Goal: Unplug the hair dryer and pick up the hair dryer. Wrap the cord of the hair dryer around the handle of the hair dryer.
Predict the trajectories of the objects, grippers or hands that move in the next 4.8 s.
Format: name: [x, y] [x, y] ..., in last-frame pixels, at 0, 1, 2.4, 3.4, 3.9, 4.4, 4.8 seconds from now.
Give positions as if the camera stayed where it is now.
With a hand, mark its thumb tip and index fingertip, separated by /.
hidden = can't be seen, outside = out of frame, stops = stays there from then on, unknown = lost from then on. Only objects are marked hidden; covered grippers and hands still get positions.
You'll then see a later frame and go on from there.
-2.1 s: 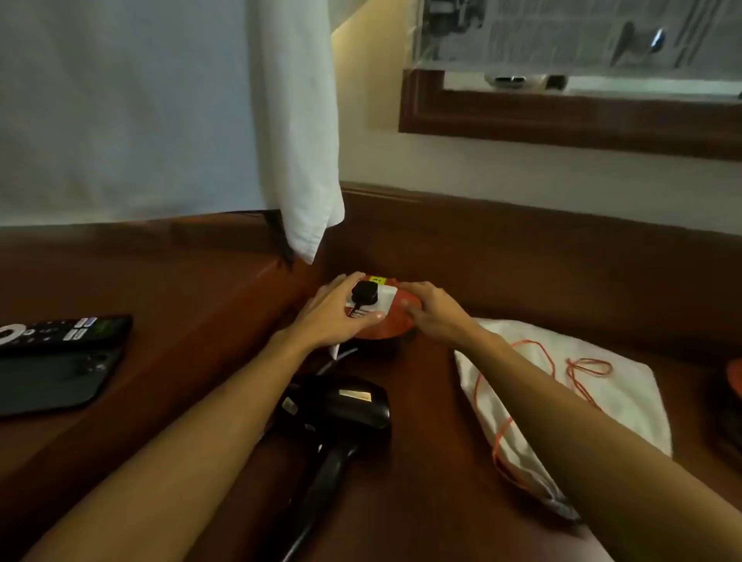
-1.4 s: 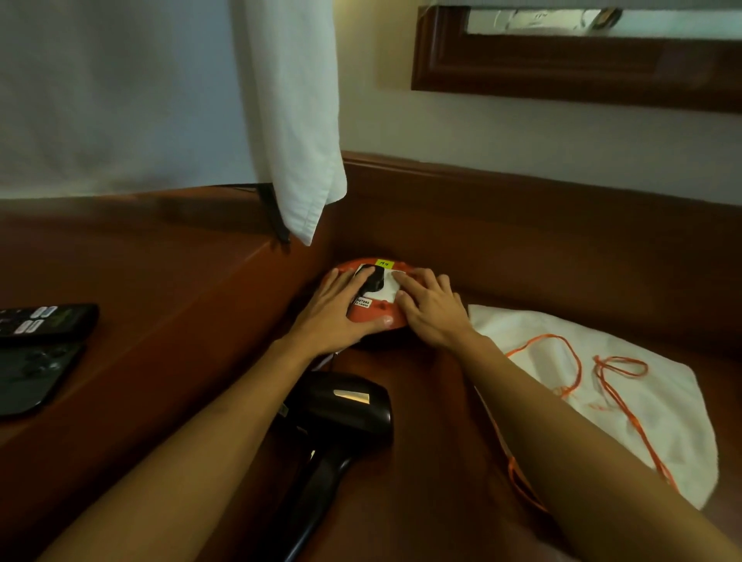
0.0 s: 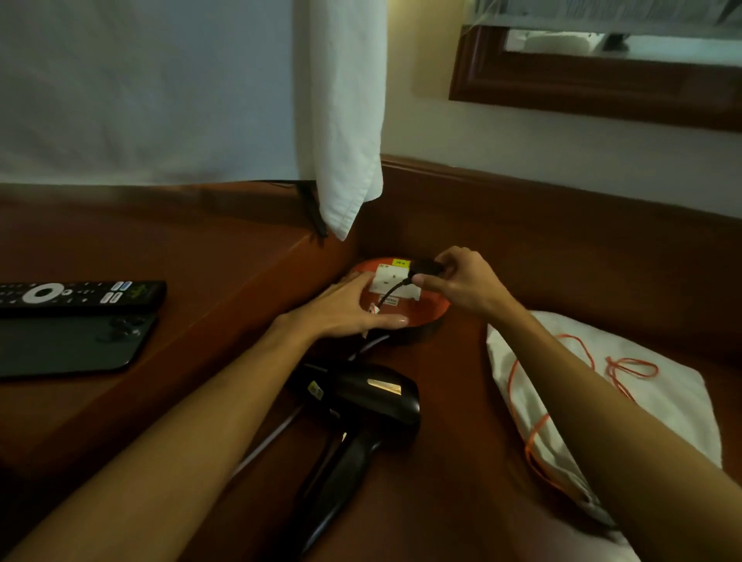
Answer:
black hair dryer with cord: [359, 413] [358, 390] [579, 368] [504, 393] [490, 413] [461, 453] [458, 457]
left hand: [408, 320]/[383, 271] [363, 491]/[344, 439] [665, 466]/[645, 437] outside outside [525, 558]/[534, 500] outside/[540, 501]
right hand: [415, 278]/[432, 265] [473, 466]/[483, 422] [593, 545]/[602, 496] [585, 554]/[583, 516] outside/[585, 519] outside/[580, 560] outside/[576, 533]

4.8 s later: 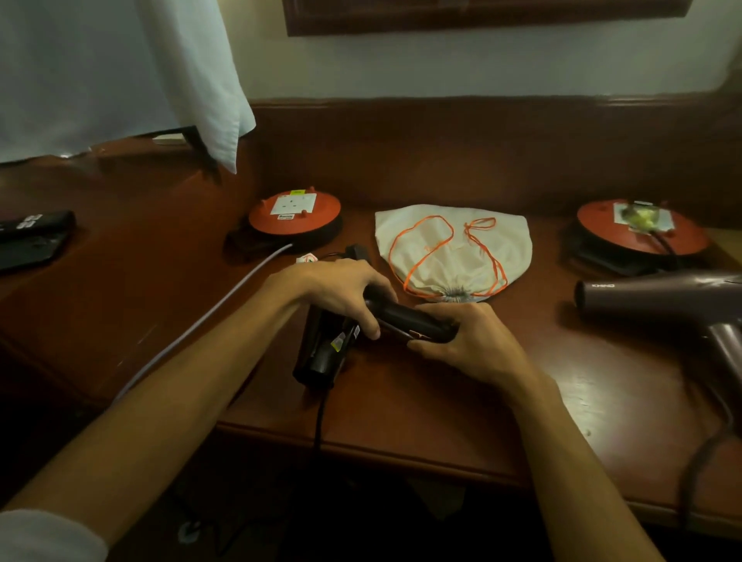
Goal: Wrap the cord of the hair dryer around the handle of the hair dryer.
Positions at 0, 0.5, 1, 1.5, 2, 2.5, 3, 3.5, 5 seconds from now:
black hair dryer with cord: [357, 315] [352, 311] [345, 297] [346, 321] [357, 342] [358, 335] [354, 329] [344, 337] [346, 344]
left hand: [380, 333]/[395, 305] [385, 319]/[385, 309] [371, 288]/[375, 283] [376, 323]/[391, 306] [393, 349]/[416, 316] [398, 337]/[405, 306] [381, 329]/[401, 309] [361, 335]/[386, 309] [373, 345]/[396, 312]
right hand: [411, 343]/[409, 307] [411, 320]/[431, 312] [403, 360]/[401, 370] [445, 322]/[443, 328] [421, 293]/[408, 308] [463, 316]/[465, 343] [399, 387]/[374, 352] [426, 332]/[431, 343] [437, 333]/[443, 340]

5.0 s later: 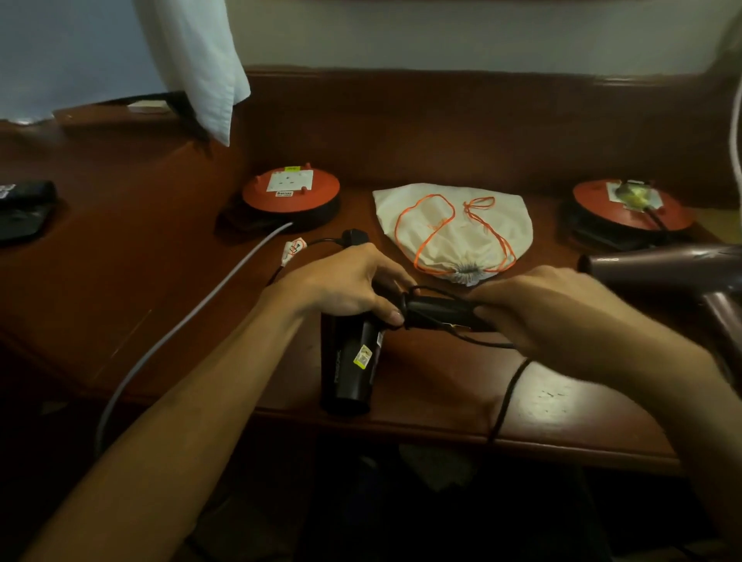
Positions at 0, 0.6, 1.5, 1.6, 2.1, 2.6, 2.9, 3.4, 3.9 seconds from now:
black hair dryer with cord: [369, 321] [373, 301] [376, 334] [376, 337] [374, 328] [367, 320] [356, 313] [364, 331] [371, 339]
left hand: [398, 321]/[417, 287] [392, 297]/[410, 275] [421, 332]/[420, 291] [425, 338]/[425, 276] [421, 314]/[426, 287] [400, 311]/[413, 288] [380, 303]/[390, 278] [409, 333]/[411, 296] [424, 336]/[429, 301]
right hand: [474, 304]/[474, 312] [439, 340]/[414, 330] [433, 308]/[460, 315] [434, 295]/[451, 308] [433, 302]/[424, 313] [447, 351]/[400, 317] [422, 333]/[431, 353] [425, 311]/[440, 318] [452, 308]/[430, 317]

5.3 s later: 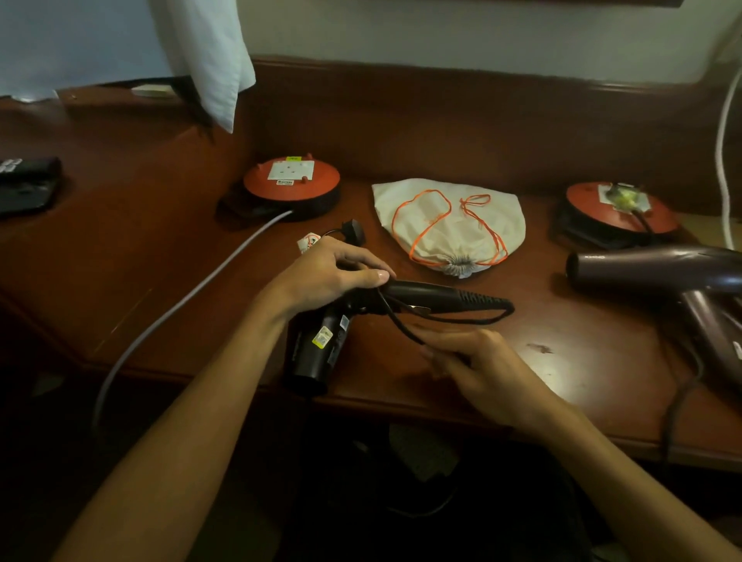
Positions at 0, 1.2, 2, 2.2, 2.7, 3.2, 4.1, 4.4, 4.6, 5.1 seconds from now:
black hair dryer with cord: [348, 304] [360, 320] [360, 319] [358, 310] [349, 316] [353, 323] [354, 324] [354, 327] [353, 321] [354, 315]
left hand: [384, 275]/[393, 277] [407, 328]/[401, 284] [418, 318]/[416, 285] [409, 303]/[404, 277] [400, 300]/[402, 288] [412, 338]/[415, 299] [414, 334]/[416, 297] [419, 335]/[423, 298] [410, 320]/[409, 282] [415, 313]/[416, 281]
right hand: [427, 348]/[402, 328] [414, 282]/[421, 294] [418, 320]/[418, 329] [461, 322]/[436, 329] [446, 365]/[393, 337] [418, 301]/[440, 307] [438, 288]/[416, 293] [436, 296]/[414, 300] [448, 286]/[454, 303] [457, 315]/[435, 330]

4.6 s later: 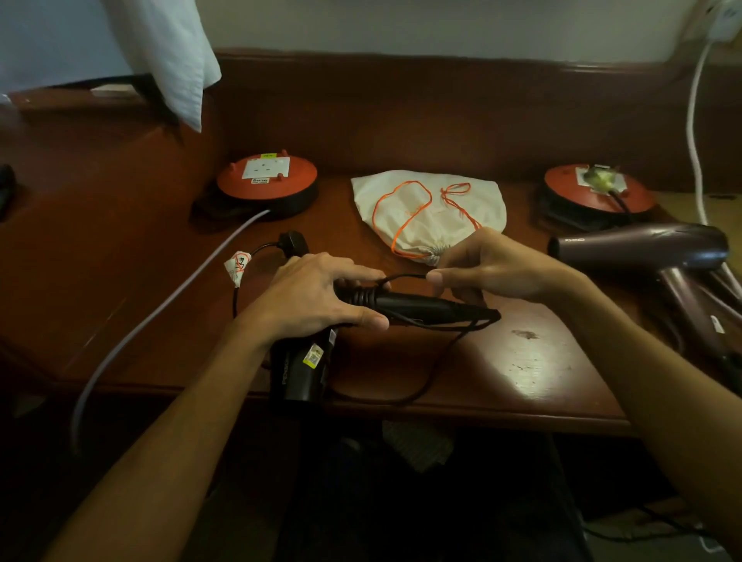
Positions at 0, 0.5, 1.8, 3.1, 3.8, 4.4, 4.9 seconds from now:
black hair dryer with cord: [334, 320] [335, 313] [332, 299] [338, 282] [333, 305] [326, 309] [322, 313]
left hand: [391, 315]/[390, 276] [396, 307]/[397, 274] [374, 296]/[381, 263] [387, 273]/[392, 235] [382, 291]/[384, 261] [371, 280]/[373, 265] [374, 289]/[376, 274]
right hand: [428, 278]/[436, 294] [438, 307]/[416, 324] [405, 304]/[405, 296] [423, 258]/[392, 257] [426, 338]/[380, 288] [411, 375]/[376, 309] [406, 308]/[409, 299]

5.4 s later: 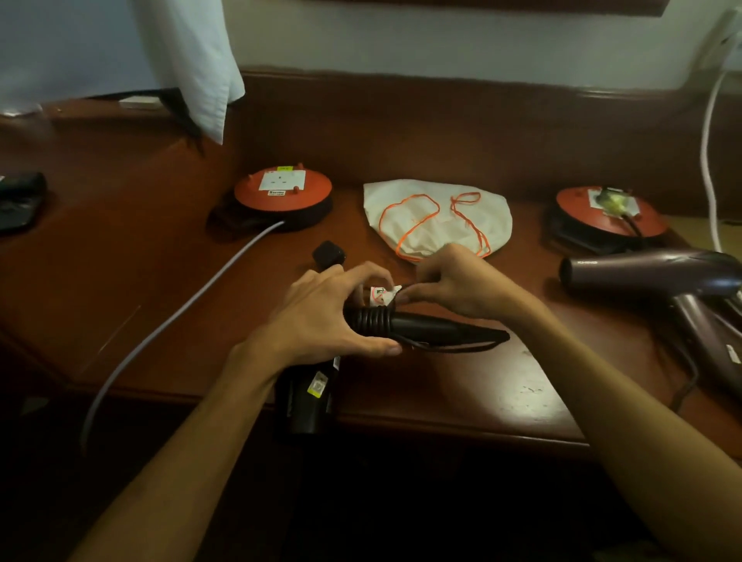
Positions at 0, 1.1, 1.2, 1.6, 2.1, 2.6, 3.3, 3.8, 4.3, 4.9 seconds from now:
black hair dryer with cord: [339, 338] [333, 333] [332, 332] [338, 343] [340, 353] [345, 357] [343, 346] [321, 343] [323, 342] [353, 353]
left hand: [401, 346]/[393, 286] [387, 312]/[393, 286] [385, 310]/[389, 285] [402, 337]/[391, 302] [409, 359]/[395, 311] [414, 364]/[395, 315] [409, 342]/[401, 301] [382, 349]/[382, 301] [382, 345]/[384, 302] [425, 364]/[418, 317]
right hand: [397, 295]/[430, 300] [408, 365]/[391, 351] [413, 360]/[420, 389] [426, 336]/[425, 335] [409, 312]/[416, 318] [410, 315]/[396, 310] [421, 314]/[427, 312] [409, 359]/[371, 334] [412, 369]/[392, 359] [415, 331]/[454, 324]

